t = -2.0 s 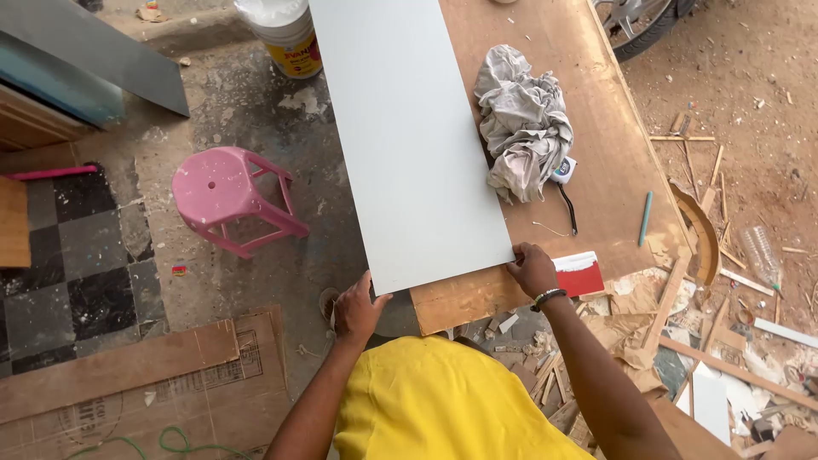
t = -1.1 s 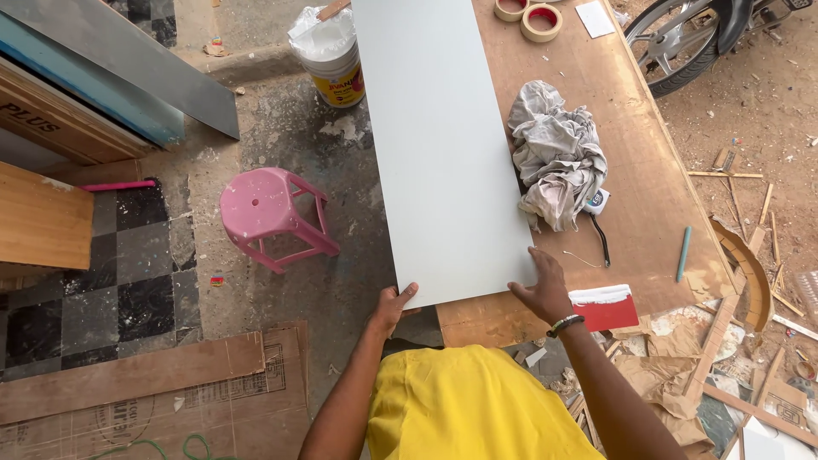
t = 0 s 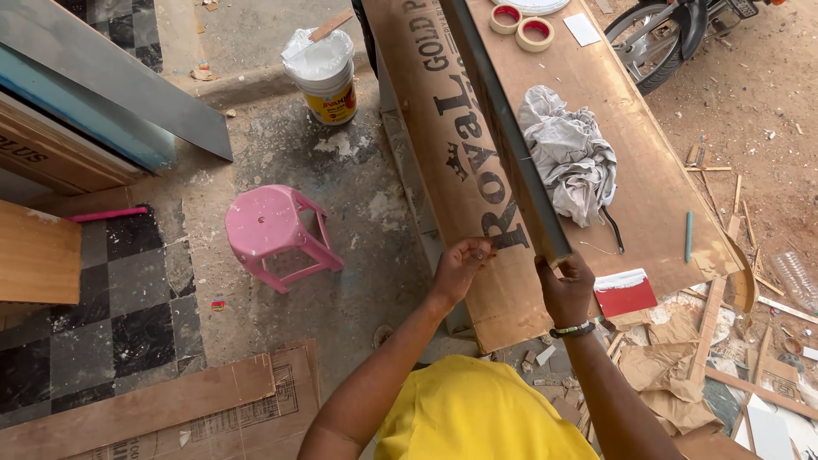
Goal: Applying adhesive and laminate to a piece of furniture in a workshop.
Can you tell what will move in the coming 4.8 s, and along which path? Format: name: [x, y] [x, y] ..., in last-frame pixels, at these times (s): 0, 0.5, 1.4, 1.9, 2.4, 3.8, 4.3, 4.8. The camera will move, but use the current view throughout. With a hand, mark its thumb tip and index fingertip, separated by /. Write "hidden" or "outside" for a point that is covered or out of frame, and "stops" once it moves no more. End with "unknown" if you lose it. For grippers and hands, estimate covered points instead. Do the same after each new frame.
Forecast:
long plywood panel with one white laminated face: [498, 109] [473, 130] [458, 169] [450, 138] stops
crumpled white cloth: [569, 156] [569, 156] [558, 138] hidden hidden hidden hidden [400, 113]
left hand: [483, 246]/[493, 248] [442, 293]/[448, 289] [461, 319]/[455, 326] [357, 248]/[364, 246] [391, 129]/[407, 128] [400, 118]/[439, 122] [395, 119]/[436, 115] [363, 109]/[407, 85]
right hand: [538, 259]/[552, 236] [508, 291]/[503, 286] [557, 164]/[601, 132] unknown

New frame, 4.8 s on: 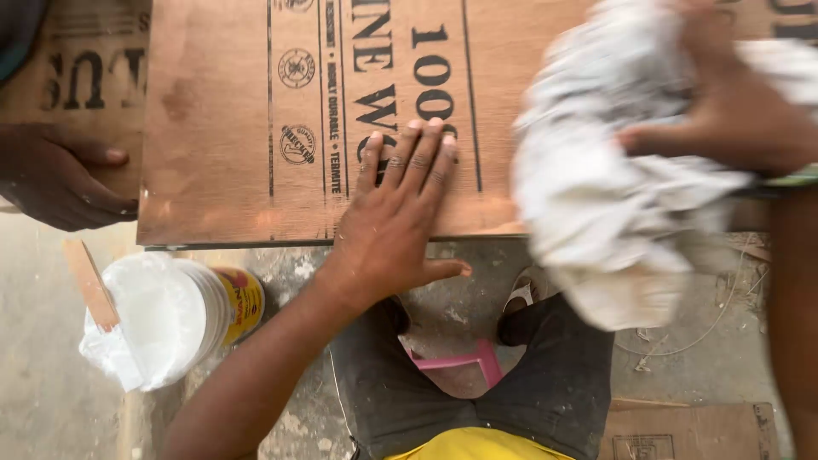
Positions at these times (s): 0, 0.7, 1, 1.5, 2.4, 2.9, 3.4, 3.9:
crumpled white cloth: [620, 166] outside [694, 273] [425, 345] outside outside [587, 311] [586, 352]
left hand: [460, 270]/[451, 139] [469, 376]/[455, 346] [594, 427]/[584, 352] [430, 378]/[405, 330] [720, 49]/outside outside [489, 329]/[473, 287] [473, 342]/[446, 293]
right hand: [619, 166]/[639, 31] outside unknown

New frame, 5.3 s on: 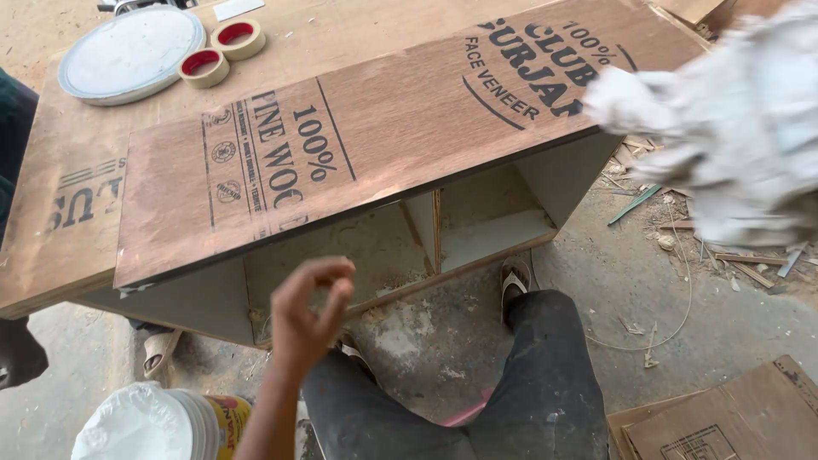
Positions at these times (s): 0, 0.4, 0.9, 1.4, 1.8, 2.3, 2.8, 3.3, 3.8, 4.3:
crumpled white cloth: hidden [320, 183] [594, 60] [510, 84] [430, 106] [652, 60] outside outside [362, 16] [362, 16]
left hand: [351, 283]/[348, 270] [278, 180]/[250, 141] [284, 183]/[248, 157] [285, 164]/[242, 136] [299, 183]/[256, 166] [366, 212]/[337, 201] [465, 102]/[459, 107] [512, 140]/[492, 149] [577, 238]/[555, 250] [558, 80]/[535, 91]

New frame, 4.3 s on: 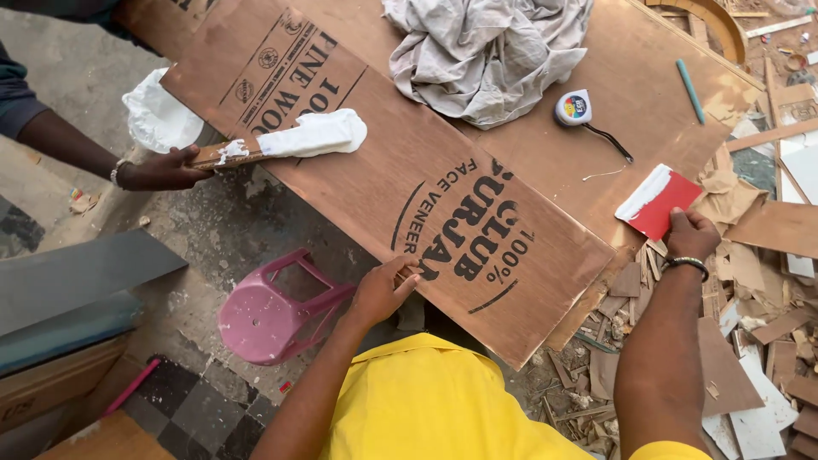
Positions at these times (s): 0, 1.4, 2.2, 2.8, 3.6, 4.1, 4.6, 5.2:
red plastic glue spreader: [660, 202] [366, 154] [320, 128] [451, 273] [493, 291] [313, 122] [313, 199] [337, 237]
left hand: [415, 280]/[413, 265] [273, 237]/[279, 230] [256, 152]/[265, 156] [256, 151]/[274, 160] [259, 154]/[273, 168] [241, 147]/[262, 164] [256, 202]/[287, 209] [271, 238]/[306, 232]
right hand: [676, 206]/[679, 208] [369, 157]/[368, 150] [322, 138]/[309, 135] [441, 299]/[439, 270] [483, 289]/[490, 283] [313, 139]/[314, 116] [309, 207]/[294, 187] [345, 241]/[326, 215]

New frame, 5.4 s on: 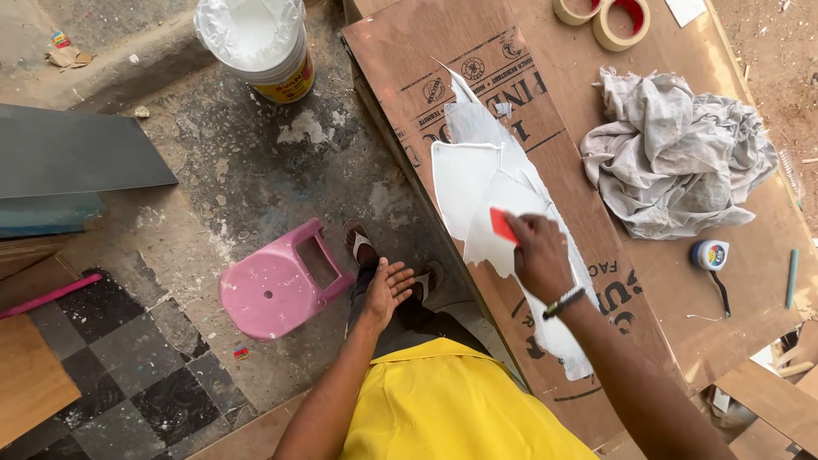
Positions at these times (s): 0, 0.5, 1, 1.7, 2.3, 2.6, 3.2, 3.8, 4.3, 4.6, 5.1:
red plastic glue spreader: [504, 225] [424, 206] [395, 145] [465, 207] [483, 259] [453, 320] [446, 310] [540, 212] [533, 179] [485, 141] [455, 74]
left hand: [381, 259]/[403, 261] [333, 228]/[353, 230] [321, 187]/[340, 194] [322, 216]/[335, 224] [364, 301]/[372, 297] [379, 340]/[386, 334] [373, 304]/[383, 300] [332, 256]/[346, 254] [360, 246]/[371, 247] [368, 239]/[378, 242] [346, 214]/[359, 220]
right hand: [521, 244]/[506, 216] [447, 211]/[432, 186] [409, 167]/[413, 138] [473, 234]/[472, 201] [498, 277]/[492, 252] [477, 328]/[465, 300] [466, 319]/[454, 292] [542, 227]/[544, 202] [536, 193]/[531, 171] [504, 158]/[490, 132] [475, 94]/[453, 76]

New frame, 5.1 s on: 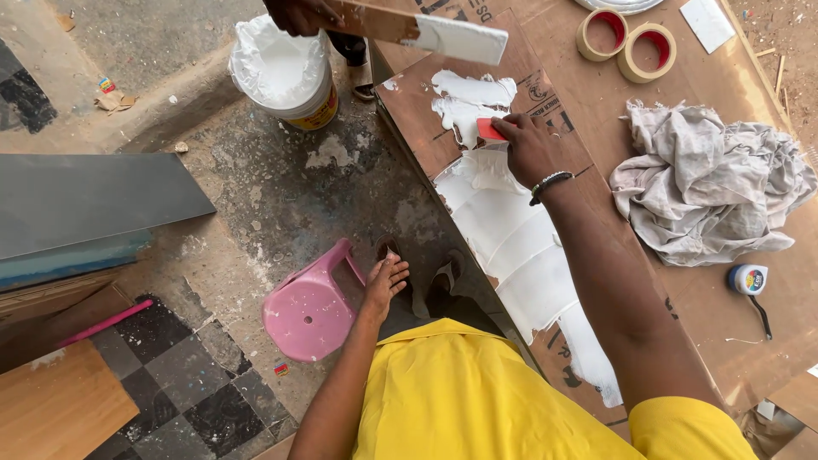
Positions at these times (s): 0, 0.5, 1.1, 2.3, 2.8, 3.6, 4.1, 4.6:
red plastic glue spreader: [492, 129] [508, 148] [456, 138] [434, 206] [466, 225] [503, 295] [519, 311] [559, 299]
left hand: [389, 255]/[399, 257] [383, 229]/[393, 234] [365, 227]/[377, 232] [361, 237]/[373, 242] [376, 261]/[386, 264] [452, 319]/[478, 315] [436, 350]/[463, 345] [432, 390]/[456, 378]
right hand: [512, 147]/[490, 130] [509, 178]/[504, 150] [458, 167]/[463, 137] [455, 219]/[446, 188] [485, 246]/[472, 217] [527, 305]/[510, 283] [545, 323]/[526, 304] [576, 318]/[559, 300]

